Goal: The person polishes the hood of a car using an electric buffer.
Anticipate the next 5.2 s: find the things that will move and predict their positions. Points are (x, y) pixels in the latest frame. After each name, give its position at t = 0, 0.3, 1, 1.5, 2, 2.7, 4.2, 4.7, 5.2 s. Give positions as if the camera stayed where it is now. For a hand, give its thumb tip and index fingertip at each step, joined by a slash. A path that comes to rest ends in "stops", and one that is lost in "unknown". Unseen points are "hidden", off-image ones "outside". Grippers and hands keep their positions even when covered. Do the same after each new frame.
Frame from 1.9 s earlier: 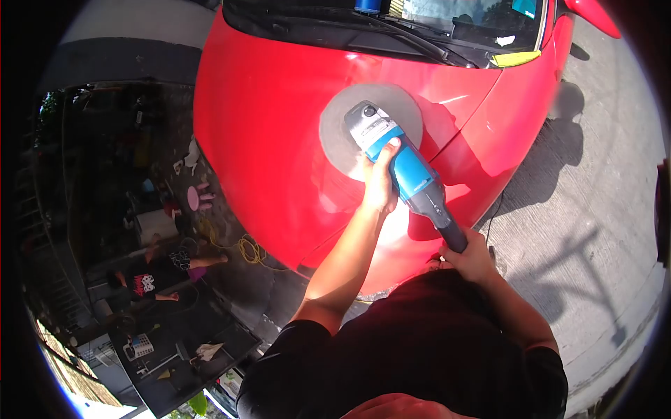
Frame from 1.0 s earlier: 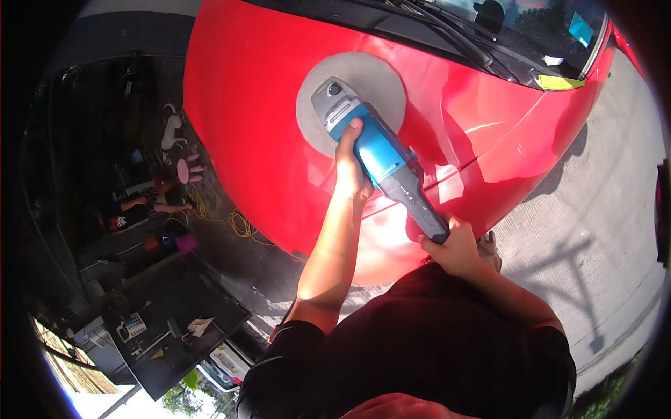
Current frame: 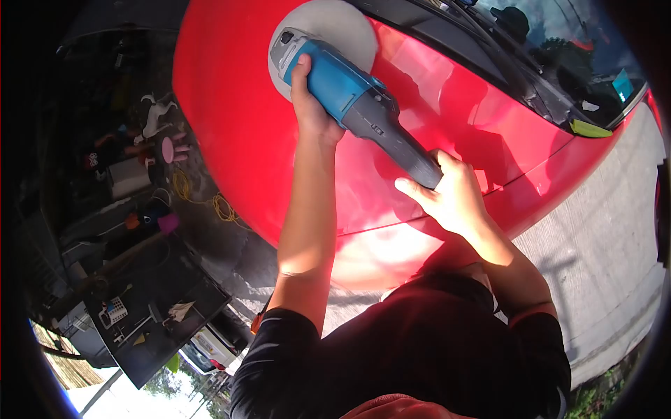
blue electric buffer with round pad: (341, 86) (339, 81) (447, 159) (497, 227) (457, 240) (314, 256) (289, 182) (277, 221) (309, 186)
left hand: (300, 55)/(336, 53) (309, 57)/(341, 54) (439, 143)/(443, 130) (498, 210)/(490, 188) (450, 216)/(456, 199) (292, 249)/(314, 237) (263, 168)/(283, 159) (255, 215)/(276, 203) (288, 180)/(303, 162)
right hand: (400, 185)/(428, 174) (405, 174)/(431, 166) (494, 249)/(505, 247) (509, 306)/(511, 290) (456, 315)/(455, 310) (349, 299)/(367, 289) (333, 236)/(354, 233) (318, 258)/(339, 244) (358, 241)/(372, 239)

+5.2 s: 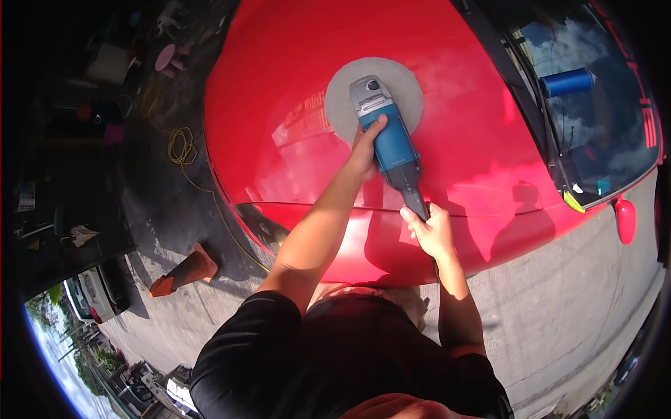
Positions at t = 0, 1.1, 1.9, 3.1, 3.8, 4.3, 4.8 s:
blue electric buffer with round pad: (387, 135) (388, 100) (299, 139) (291, 111) (470, 58) (404, 49) (328, 64)
left hand: (385, 115)/(385, 115) (393, 77)/(393, 78) (290, 120)/(303, 122) (284, 91)/(297, 98) (479, 36)/(459, 41) (412, 30)/(402, 35) (323, 42)/(333, 50)
right hand: (403, 210)/(409, 216) (382, 166)/(396, 168) (318, 201)/(330, 193) (314, 173)/(327, 167) (466, 117)/(471, 125) (409, 115)/(417, 119) (341, 128)/(356, 126)

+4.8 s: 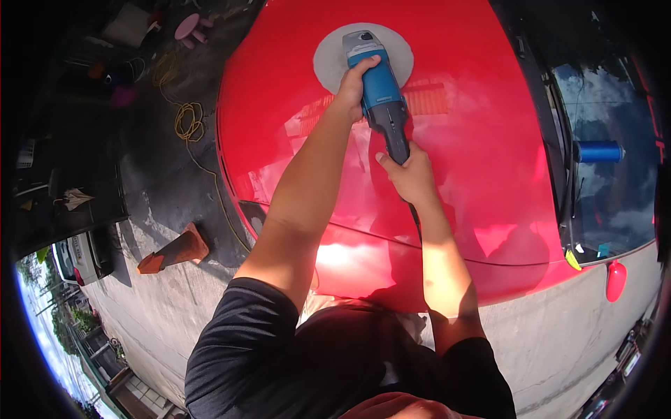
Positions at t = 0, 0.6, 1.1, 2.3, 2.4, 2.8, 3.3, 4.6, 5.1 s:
blue electric buffer with round pad: (377, 83) (301, 115) (272, 169) (462, 128) (443, 122) (369, 119) (293, 148) (531, 229) (477, 172)
left hand: (378, 58)/(383, 66) (291, 93)/(306, 99) (257, 150)/(276, 147) (476, 106)/(466, 108) (451, 97)/(446, 102) (370, 94)/(374, 99) (281, 128)/(298, 131) (555, 231)/(534, 202) (501, 161)/(482, 148)
right hand: (379, 158)/(393, 157) (322, 180)/(337, 170) (302, 223)/(313, 206) (439, 202)/(447, 202) (426, 199)/(438, 195) (374, 196)/(388, 187) (317, 209)/(329, 195) (479, 276)/(485, 277) (441, 238)/(450, 239)

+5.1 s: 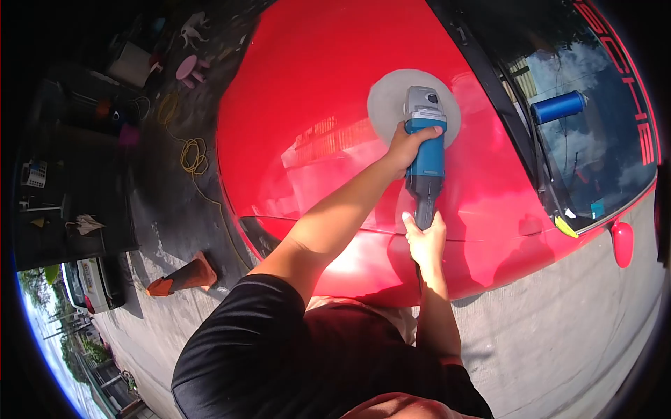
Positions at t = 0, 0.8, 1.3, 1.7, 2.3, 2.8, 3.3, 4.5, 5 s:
blue electric buffer with round pad: (425, 147) (283, 176) (263, 207) (397, 205) (491, 198) (371, 173) (308, 188) (477, 228) (456, 211)
left hand: (439, 129)/(427, 127) (272, 159)/(289, 162) (252, 194)/(271, 194) (406, 189)/(400, 182) (513, 194)/(489, 172) (376, 155)/(373, 152) (299, 171)/(311, 172) (497, 221)/(487, 210) (476, 203)/(462, 185)
right hand: (405, 215)/(416, 217) (304, 227)/(319, 212) (290, 250)/(300, 232) (381, 274)/(398, 262) (451, 253)/(458, 254) (366, 237)/(381, 233) (322, 244)/(337, 231) (440, 286)/(455, 280) (425, 268)/(438, 263)

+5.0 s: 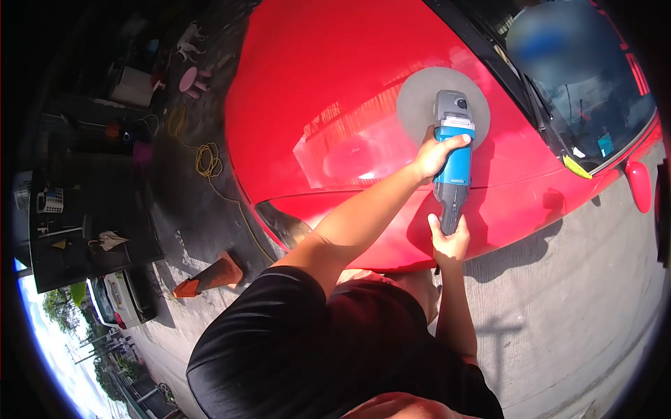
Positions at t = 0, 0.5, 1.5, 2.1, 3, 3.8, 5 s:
blue electric buffer with round pad: (452, 153) (347, 164) (342, 192) (511, 195) (345, 197) (331, 215) (326, 213)
left hand: (467, 138)/(454, 129) (341, 147)/(347, 146) (333, 172)/(350, 176) (533, 186)/(512, 170) (345, 185)/(348, 176) (334, 201)/(334, 195) (327, 203)/(323, 196)
right hand: (432, 216)/(445, 211) (354, 222)/(372, 209) (353, 255)/(372, 232) (475, 252)/(484, 247) (348, 254)/(364, 237) (331, 272)/(348, 262) (324, 269)/(336, 262)

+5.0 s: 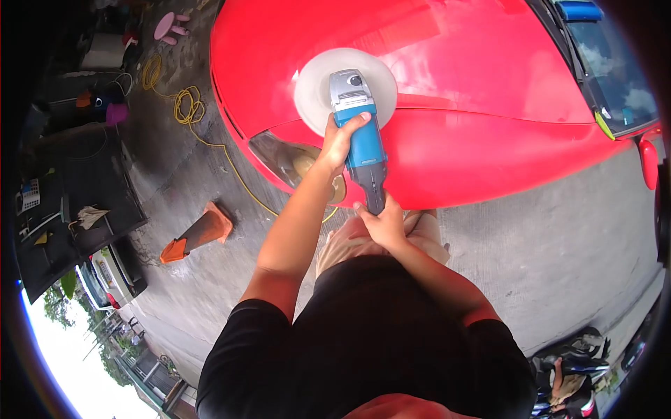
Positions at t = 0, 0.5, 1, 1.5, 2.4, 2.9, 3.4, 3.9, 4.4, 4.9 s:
blue electric buffer with round pad: (360, 132) (300, 134) (483, 102) (486, 91) (327, 106) (359, 84) (542, 100) (521, 103) (575, 132) (496, 114)
left hand: (368, 115)/(353, 112) (290, 115)/(304, 120) (501, 87)/(471, 78) (506, 85)/(470, 69) (321, 88)/(320, 88) (350, 64)/(364, 71) (564, 98)/(538, 77) (545, 95)/(520, 82) (595, 132)/(576, 114) (515, 99)/(499, 100)
right hand: (356, 204)/(368, 195) (328, 191)/(343, 166) (461, 170)/(470, 178) (459, 161)/(465, 165) (361, 165)/(378, 157) (394, 147)/(410, 140) (506, 157)/(506, 164) (501, 179)/(503, 176) (544, 185)/(539, 185) (473, 189)/(481, 180)

